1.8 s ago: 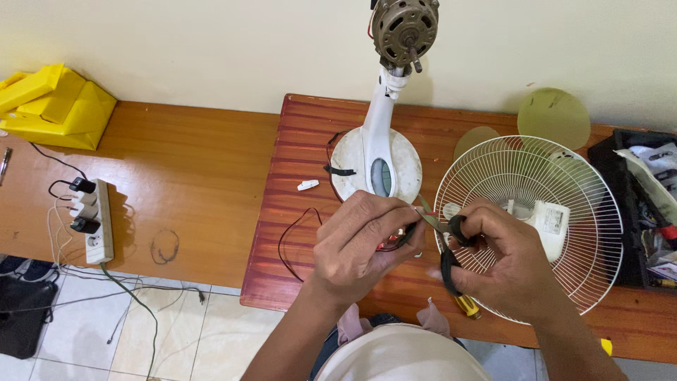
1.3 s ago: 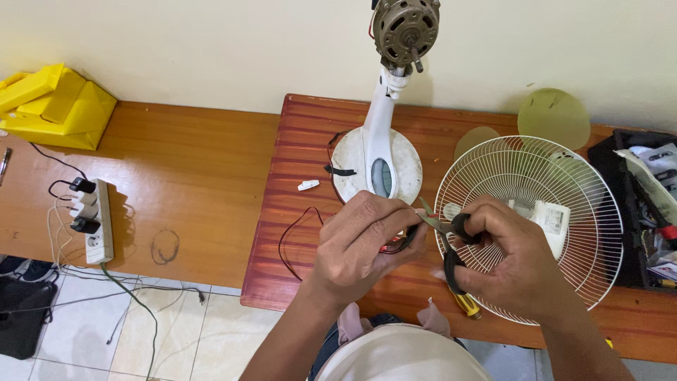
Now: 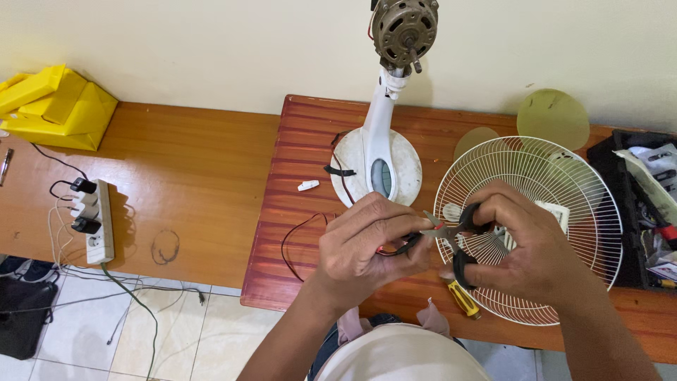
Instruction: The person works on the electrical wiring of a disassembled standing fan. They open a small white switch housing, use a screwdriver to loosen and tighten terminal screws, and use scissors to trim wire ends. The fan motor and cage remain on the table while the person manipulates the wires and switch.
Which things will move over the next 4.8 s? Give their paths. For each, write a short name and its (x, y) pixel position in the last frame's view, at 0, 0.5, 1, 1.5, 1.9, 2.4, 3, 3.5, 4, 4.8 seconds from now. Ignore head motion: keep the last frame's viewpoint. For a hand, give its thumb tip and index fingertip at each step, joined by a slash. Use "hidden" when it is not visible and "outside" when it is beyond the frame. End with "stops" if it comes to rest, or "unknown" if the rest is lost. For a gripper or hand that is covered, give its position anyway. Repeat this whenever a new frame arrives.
black-handled scissors: (453, 234) (453, 234) (446, 228) (445, 229) (449, 228) (415, 256) (384, 260) stops
red and black power cord with taped end: (396, 248) (395, 248) (396, 242) (396, 247) (398, 247) (395, 231) (388, 198) (388, 207) (388, 210) (411, 172)
left hand: (429, 237)/(425, 219) (432, 235)/(427, 222) (423, 221)/(414, 212) (425, 225)/(417, 214) (430, 231)/(419, 213) (422, 220)/(416, 206) (413, 201)/(409, 185) (419, 219)/(418, 201) (423, 214)/(421, 196) (445, 176)/(445, 155)
right hand: (450, 274)/(478, 226) (464, 266)/(481, 225) (436, 278)/(473, 245) (447, 269)/(470, 239) (445, 268)/(474, 233) (404, 257)/(400, 242) (400, 223)/(406, 208) (431, 215)/(434, 195) (435, 200)/(443, 190) (462, 165)/(459, 156)

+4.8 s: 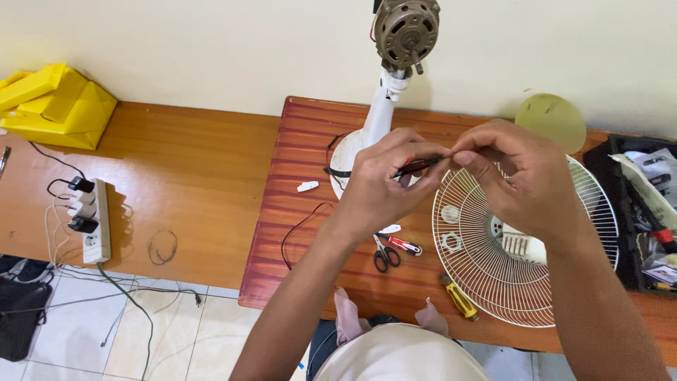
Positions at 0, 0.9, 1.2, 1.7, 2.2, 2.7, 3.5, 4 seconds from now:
red and black power cord with taped end: (413, 167) (408, 172) (408, 168) (398, 164) (395, 164) (395, 164) (395, 168) (393, 160)
left hand: (445, 170)/(445, 150) (443, 176)/(437, 159) (447, 171)/(442, 159) (435, 167)/(428, 156) (436, 162)/(430, 149) (438, 161)/(431, 148) (438, 171)/(432, 158) (434, 164)/(426, 154)
right hand: (462, 161)/(459, 152) (453, 170)/(450, 166) (458, 161)/(454, 163) (451, 152)/(438, 159) (448, 150)/(439, 149) (451, 147)/(441, 147) (450, 147)/(439, 163) (445, 155)/(440, 148)

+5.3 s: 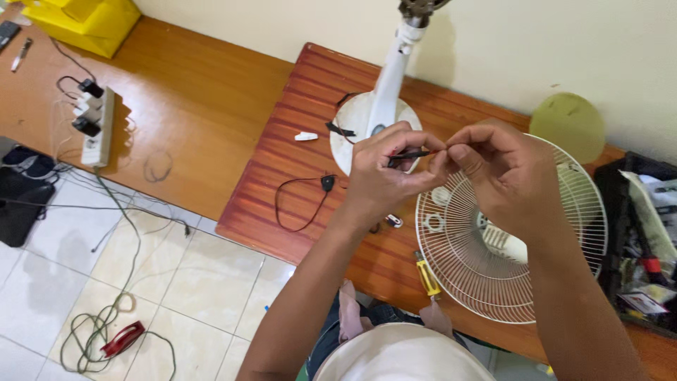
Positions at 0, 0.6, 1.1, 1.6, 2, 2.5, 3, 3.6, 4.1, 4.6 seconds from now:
red and black power cord with taped end: (405, 156) (356, 131) (351, 150) (347, 138) (347, 139) (367, 129) (342, 147) (383, 140) (375, 149) (382, 157)
left hand: (444, 158)/(437, 147) (399, 144)/(398, 109) (365, 154)/(378, 132) (366, 146)/(377, 130) (376, 144)/(385, 122) (370, 126)/(386, 96) (369, 115)/(379, 86) (360, 129)/(375, 133) (367, 143)/(364, 146) (375, 151)/(382, 152)
right hand: (454, 154)/(450, 146) (423, 128)/(423, 126) (382, 185)/(380, 181) (396, 145)/(405, 115) (403, 130)/(410, 121) (412, 140)/(413, 109) (359, 185)/(368, 157) (430, 143)/(421, 136) (414, 142)/(411, 133) (407, 152)/(403, 144)

